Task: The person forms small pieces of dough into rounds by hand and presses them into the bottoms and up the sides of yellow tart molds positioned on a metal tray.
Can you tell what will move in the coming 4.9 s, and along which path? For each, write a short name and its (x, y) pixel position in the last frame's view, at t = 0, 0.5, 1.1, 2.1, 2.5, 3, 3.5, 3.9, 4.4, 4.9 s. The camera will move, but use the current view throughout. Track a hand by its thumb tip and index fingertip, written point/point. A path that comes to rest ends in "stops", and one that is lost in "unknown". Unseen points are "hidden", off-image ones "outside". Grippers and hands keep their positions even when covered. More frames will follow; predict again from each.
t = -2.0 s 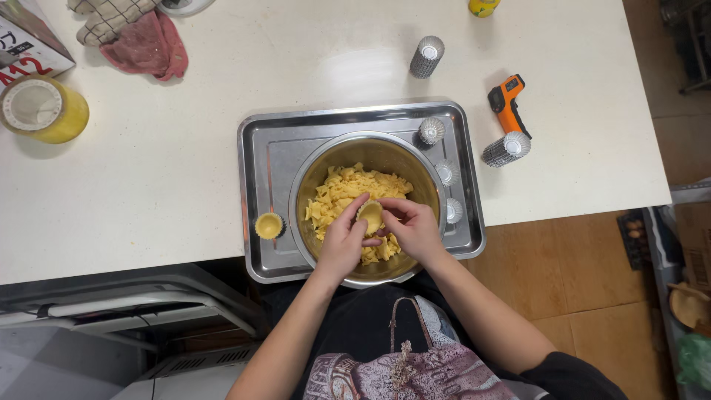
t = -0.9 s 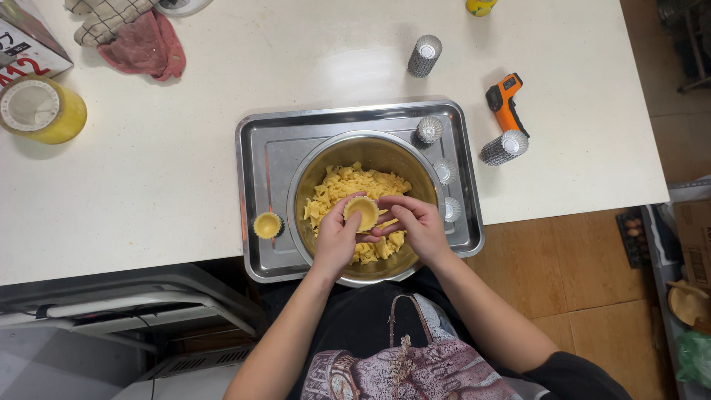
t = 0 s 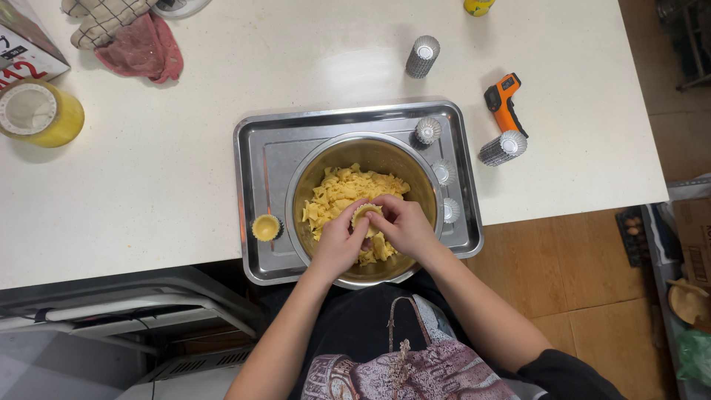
left hand: (366, 222)/(368, 204) (365, 220)/(364, 208) (365, 220)/(368, 209) (365, 220)/(361, 217) (365, 220)/(361, 219) (365, 225)/(362, 211) stops
right hand: (369, 215)/(371, 209) (371, 220)/(369, 213) (371, 222)/(369, 214) (373, 225)/(381, 228) (371, 228)/(379, 227) (373, 227)/(367, 219) (371, 221)/(372, 207) (371, 216)/(370, 214) (375, 220)/(370, 212) (370, 217)/(369, 204)

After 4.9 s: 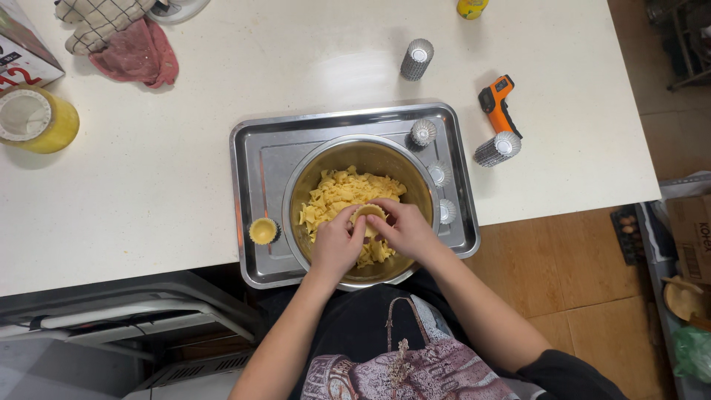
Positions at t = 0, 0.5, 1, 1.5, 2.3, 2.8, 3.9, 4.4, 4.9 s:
dough-lined fluted tart mold: (370, 220) (372, 236) (378, 229) (373, 239) (377, 231) (380, 225) (380, 220) (379, 223) (374, 232)
left hand: (365, 218)/(362, 207) (367, 219)/(357, 229) (354, 215)/(352, 214) (364, 218)/(360, 230) (363, 214)/(364, 224) (359, 212)/(355, 230) (361, 215)/(362, 224) (352, 210)/(354, 200) (360, 211)/(358, 225)
right hand: (369, 219)/(369, 206) (370, 234)/(362, 229) (377, 231)/(373, 215) (373, 237)/(362, 228) (373, 229)/(368, 220) (375, 224)/(371, 214) (376, 219)/(374, 212) (375, 223)/(373, 211) (369, 231)/(366, 223)

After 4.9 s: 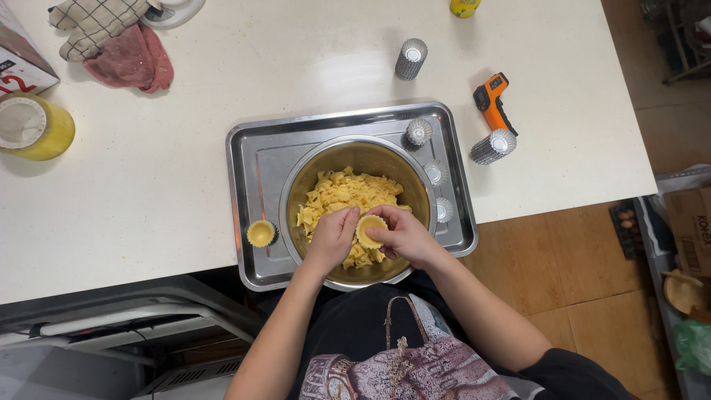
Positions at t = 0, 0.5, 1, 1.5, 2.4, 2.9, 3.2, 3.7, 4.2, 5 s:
dough-lined fluted tart mold: (372, 231) (375, 229) (374, 233) (376, 228) (369, 246) (377, 232) (375, 231) (374, 232) (374, 233) (372, 238)
left hand: (357, 211)/(356, 225) (358, 211)/(350, 223) (353, 214)/(355, 216) (367, 227)/(357, 237) (367, 227)/(353, 239) (355, 214)/(355, 224) (349, 207)/(354, 224) (360, 214)/(357, 226) (345, 202)/(369, 212) (362, 209)/(377, 200)
right hand: (367, 231)/(364, 223) (372, 230)/(367, 217) (371, 233)/(368, 224) (372, 227)/(372, 218) (367, 245)/(362, 238) (371, 232)/(364, 224) (370, 230)/(368, 223) (371, 231)/(365, 224) (369, 230)/(366, 222) (373, 227)/(368, 213)

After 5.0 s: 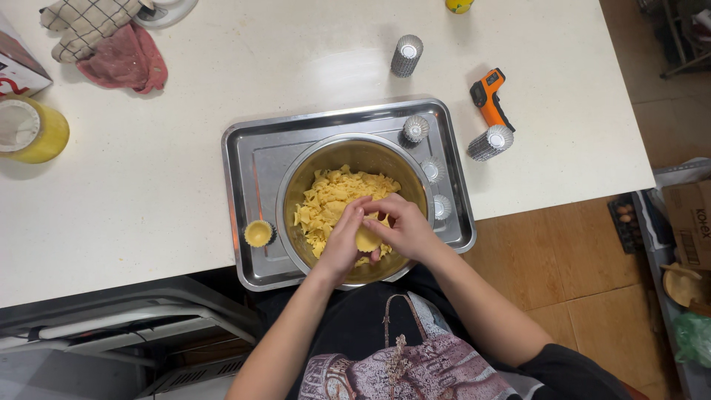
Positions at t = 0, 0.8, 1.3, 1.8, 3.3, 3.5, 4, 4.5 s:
left hand: (359, 207)/(373, 198) (324, 195)/(336, 206) (332, 199)/(343, 225) (350, 202)/(367, 189) (368, 212)/(372, 195) (350, 209)/(362, 197) (340, 205)/(360, 197) (333, 205)/(358, 199)
right hand: (370, 225)/(365, 212) (373, 216)/(372, 209) (372, 220)/(370, 214) (367, 223)/(368, 213) (369, 230)/(364, 223) (362, 225)/(357, 215) (366, 228)/(357, 219) (368, 236)/(351, 217)

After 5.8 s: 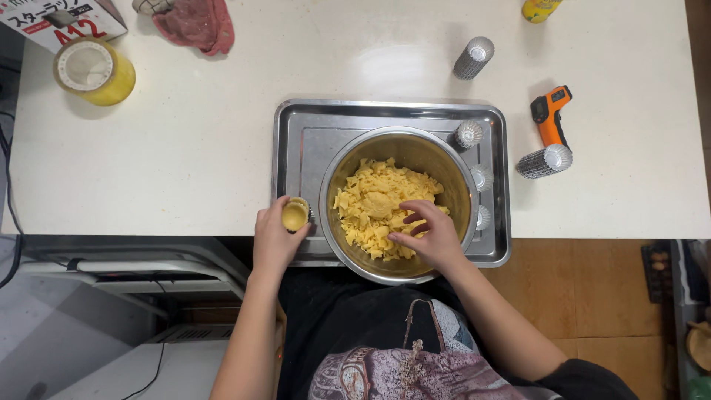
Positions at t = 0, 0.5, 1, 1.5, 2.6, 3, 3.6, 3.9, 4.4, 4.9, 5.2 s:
dough-lined fluted tart mold: (293, 214) (296, 209) (295, 209) (294, 209) (316, 208) stops
piece of yellow dough: (379, 206) (379, 206) (379, 206) (379, 206) (379, 206) (379, 206) (397, 206) (403, 206) (406, 200) (386, 198) hidden
left hand: (308, 225)/(287, 197) (311, 220)/(295, 193) (308, 219)/(293, 193) (309, 219)/(292, 193) (261, 241)/(260, 220) (242, 228)/(260, 219) (323, 179)/(345, 196) (386, 192)/(386, 176) (391, 180)/(398, 195) (382, 188)/(378, 181) (368, 181)/(377, 213)
right hand: (390, 237)/(399, 207) (391, 237)/(397, 213) (394, 236)/(399, 214) (394, 237)/(400, 215) (480, 192)/(483, 184) (483, 212)/(487, 206) (385, 225)/(380, 196) (391, 215)/(386, 200) (409, 185)/(387, 194) (418, 193)/(411, 189) (433, 187)/(425, 218)

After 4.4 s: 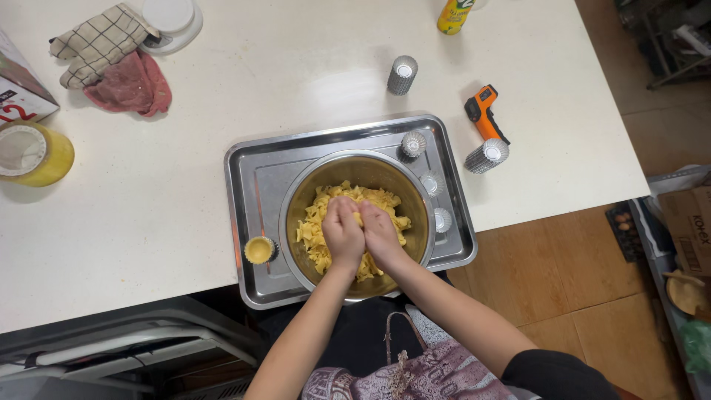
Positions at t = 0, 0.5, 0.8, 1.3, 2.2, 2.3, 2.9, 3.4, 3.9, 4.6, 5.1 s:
piece of yellow dough: (358, 219) (340, 220) hidden hidden (373, 229) (376, 225) (347, 231) (337, 231) (351, 238) (365, 233) (368, 220)
left hand: (346, 201)/(356, 213) (341, 209)/(337, 203) (326, 205)/(342, 234) (364, 218)/(349, 184) (332, 201)/(365, 221) (335, 203)/(367, 207) (297, 219)/(304, 168) (292, 212)/(308, 173) (304, 201)/(333, 173) (318, 201)/(352, 184) (362, 215)/(365, 209)
right hand: (366, 202)/(348, 213) (376, 207)/(370, 204) (390, 199)/(389, 229) (365, 209)/(353, 206) (390, 206)/(365, 170) (390, 206)/(361, 174) (359, 238)/(333, 188) (349, 230)/(333, 182) (387, 210)/(359, 179) (367, 228)/(358, 224) (382, 217)/(387, 208)

